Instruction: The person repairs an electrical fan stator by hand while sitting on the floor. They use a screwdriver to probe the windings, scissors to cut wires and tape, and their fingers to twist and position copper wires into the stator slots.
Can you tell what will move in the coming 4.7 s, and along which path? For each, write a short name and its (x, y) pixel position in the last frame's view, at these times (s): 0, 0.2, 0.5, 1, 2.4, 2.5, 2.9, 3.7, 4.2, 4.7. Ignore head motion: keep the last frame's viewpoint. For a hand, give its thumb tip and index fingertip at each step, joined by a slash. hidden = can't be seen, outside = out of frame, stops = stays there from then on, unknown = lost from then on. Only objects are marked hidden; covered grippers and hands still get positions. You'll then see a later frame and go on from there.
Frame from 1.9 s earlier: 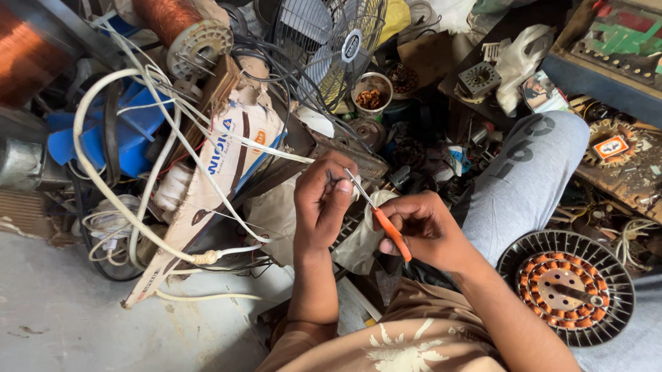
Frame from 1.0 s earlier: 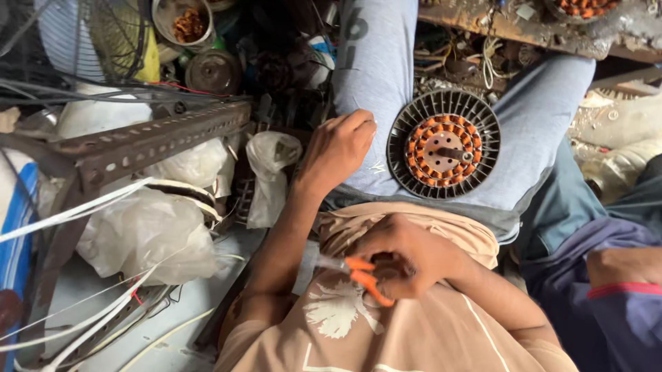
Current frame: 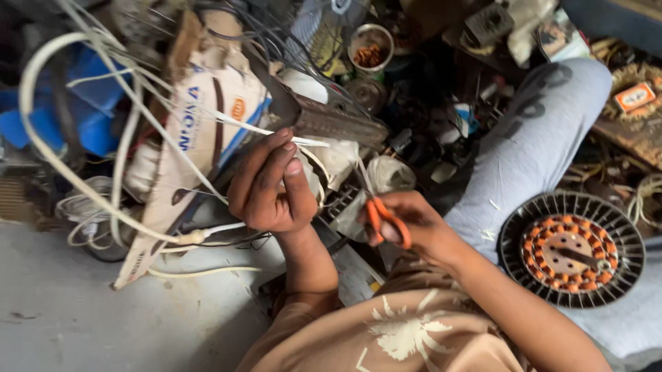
orange-handled scissors: (374, 205) (347, 191) (344, 186) (369, 174) (387, 244) (368, 283) (393, 279) (365, 202) (342, 192) (372, 192)
long thin white sleeving tube: (264, 132) (256, 128) (253, 136) (256, 119) (247, 138) (247, 138) (247, 138) (247, 138) (268, 135) (271, 136)
left hand: (286, 158)/(285, 142) (282, 152)/(280, 137) (306, 144)/(305, 130) (339, 133)/(338, 129) (397, 156)/(395, 151) (450, 174)/(452, 167) (494, 211)/(496, 208) (265, 172)/(251, 162) (294, 155)/(294, 142) (332, 147)/(328, 140)
right hand: (383, 232)/(364, 219) (355, 210)/(341, 208) (347, 211)/(337, 195) (376, 200)/(369, 169) (400, 278)/(386, 238) (398, 308)/(377, 276) (413, 311)/(398, 277) (370, 228)/(358, 205) (346, 218)/(336, 200) (373, 218)/(364, 191)

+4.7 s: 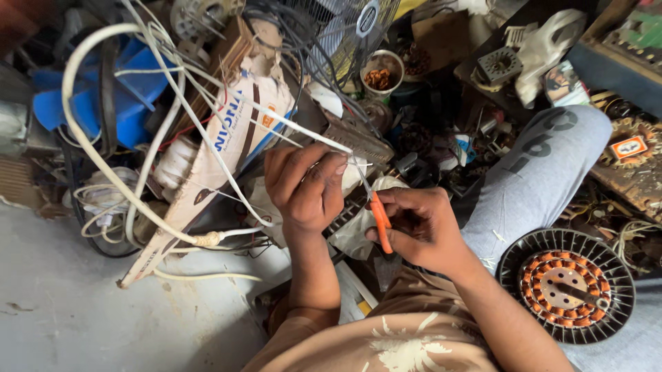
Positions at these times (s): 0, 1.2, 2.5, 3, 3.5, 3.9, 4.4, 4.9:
orange-handled scissors: (376, 207) (375, 198) (377, 299) (393, 283) (426, 251) (393, 225) (425, 213) (406, 239)
long thin white sleeving tube: (284, 138) (297, 125) (264, 153) (264, 153) (264, 153) (264, 153) (289, 128) (284, 151)
left hand: (344, 158)/(341, 151) (347, 160)/(346, 164) (470, 203)/(472, 197) (492, 231)/(500, 230) (403, 159)/(406, 149) (303, 212)/(303, 204) (301, 240)/(311, 240) (303, 312)/(312, 275)
right hand: (374, 232)/(369, 204) (374, 230)/(371, 201) (396, 329)/(372, 294) (398, 318)/(382, 284) (411, 274)/(416, 240) (390, 256)/(382, 231) (416, 240)/(418, 211) (442, 257)/(401, 241)

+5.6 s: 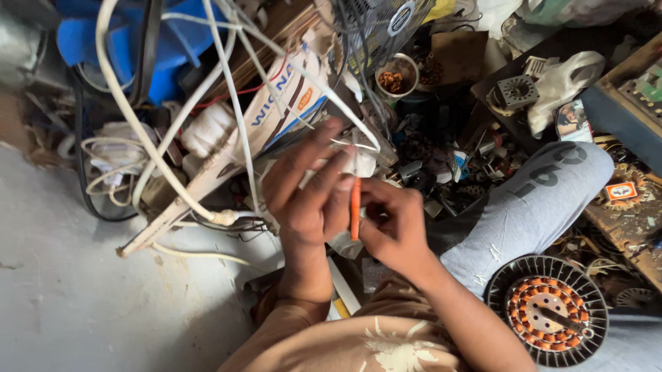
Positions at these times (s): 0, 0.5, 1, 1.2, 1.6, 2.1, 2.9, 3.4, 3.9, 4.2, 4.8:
orange-handled scissors: (356, 196) (376, 196) (367, 175) (438, 220) (566, 300) outside outside hidden hidden hidden hidden
copper-wound fan stator in black housing: (546, 311) (546, 311) (546, 311) (546, 311) (546, 311) (546, 311) (546, 311) (546, 311) (528, 282) stops
long thin white sleeving tube: (308, 125) (341, 119) hidden hidden hidden hidden hidden hidden hidden hidden hidden
left hand: (345, 178)/(345, 154) (356, 146)/(352, 138) (429, 153)/(430, 154) (524, 203)/(524, 202) (503, 204)/(506, 201) (469, 223)/(475, 220) (502, 284)/(504, 278) (495, 349)/(508, 353) (503, 312)/(505, 309) (500, 307)/(502, 302) (512, 313)/(516, 312)
right hand: (354, 219)/(351, 196) (371, 223)/(371, 192) (394, 208)/(396, 169) (448, 248)/(470, 206) (487, 323)/(529, 274) outside outside (487, 358)/(499, 362) (520, 346)/(524, 346) (527, 349)/(533, 351) (535, 340)/(538, 339)

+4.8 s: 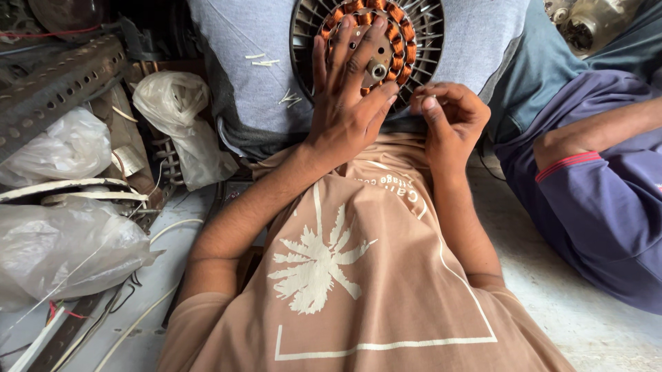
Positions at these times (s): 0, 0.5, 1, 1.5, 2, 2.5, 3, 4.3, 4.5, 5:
copper-wound fan stator in black housing: (367, 43) (359, 45) (357, 45) (356, 47) (359, 53) (350, 51) stops
left hand: (389, 96)/(392, 91) (389, 89)/(388, 87) (391, 92)/(388, 88) (382, 98)/(381, 86) (363, 111)/(367, 99) (297, 97)/(296, 94) (342, 109)/(336, 110) (289, 97)/(285, 94) (290, 95)/(287, 95) (335, 137)/(329, 133)
right hand: (426, 97)/(429, 92) (412, 89)/(413, 83) (408, 91)/(409, 86) (398, 91)/(403, 84) (385, 96)/(392, 85) (392, 93)/(396, 85) (395, 91)/(400, 89) (401, 85)/(404, 87) (403, 84)/(404, 88) (375, 133)/(381, 123)

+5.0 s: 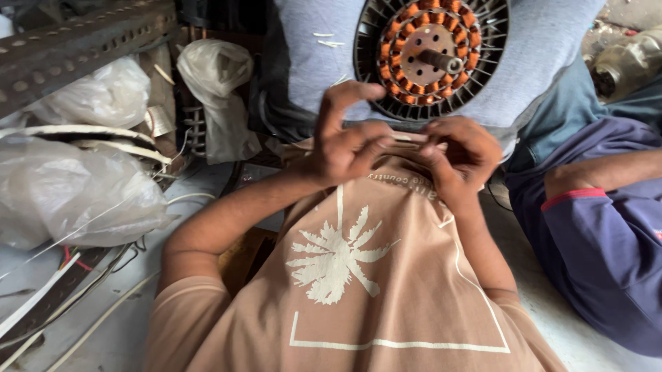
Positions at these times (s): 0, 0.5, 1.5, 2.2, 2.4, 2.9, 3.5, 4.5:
left hand: (387, 137)/(382, 131) (425, 102)/(425, 90) (448, 87)/(453, 75) (448, 86)/(450, 75) (437, 90)/(433, 81) (438, 85)/(438, 84) (442, 83)/(443, 73) (407, 105)/(411, 91)
right hand: (427, 141)/(435, 132) (499, 106)/(504, 102) (469, 86)/(471, 82) (466, 87)/(469, 80) (458, 86)/(465, 81) (467, 86)/(470, 80) (464, 83)/(462, 79) (432, 91)/(445, 83)

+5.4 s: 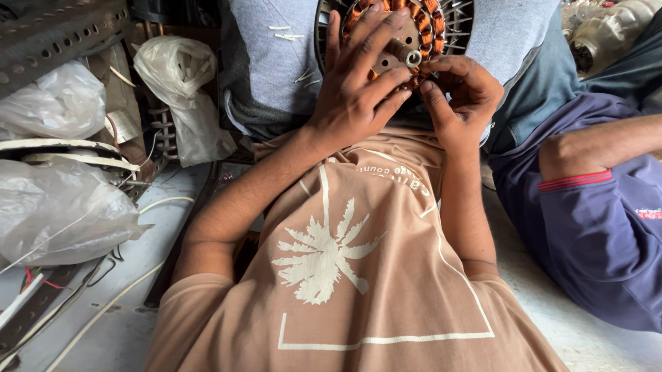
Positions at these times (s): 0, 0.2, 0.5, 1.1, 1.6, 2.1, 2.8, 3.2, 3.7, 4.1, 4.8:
copper-wound fan stator in black housing: (394, 35) (396, 34) (398, 35) (399, 34) (400, 30) (404, 34) (407, 32) (404, 32) (405, 37) (408, 35) (400, 42)
left hand: (405, 91)/(401, 76) (396, 92)/(395, 79) (390, 78)/(388, 72) (407, 88)/(403, 78) (404, 81)/(406, 71) (416, 81)/(409, 75) (412, 74)/(408, 73) (415, 91)/(405, 70) (414, 84)/(408, 85) (418, 86)/(417, 83) (421, 85)/(411, 83)
right hand: (425, 82)/(432, 68) (421, 87)/(430, 74) (408, 91)/(423, 83) (416, 74)/(432, 61) (415, 79)/(436, 61) (424, 77)/(432, 75) (426, 85)/(431, 81) (445, 74)/(446, 68) (428, 74)/(437, 67) (429, 82)/(429, 73) (430, 100)/(427, 89)

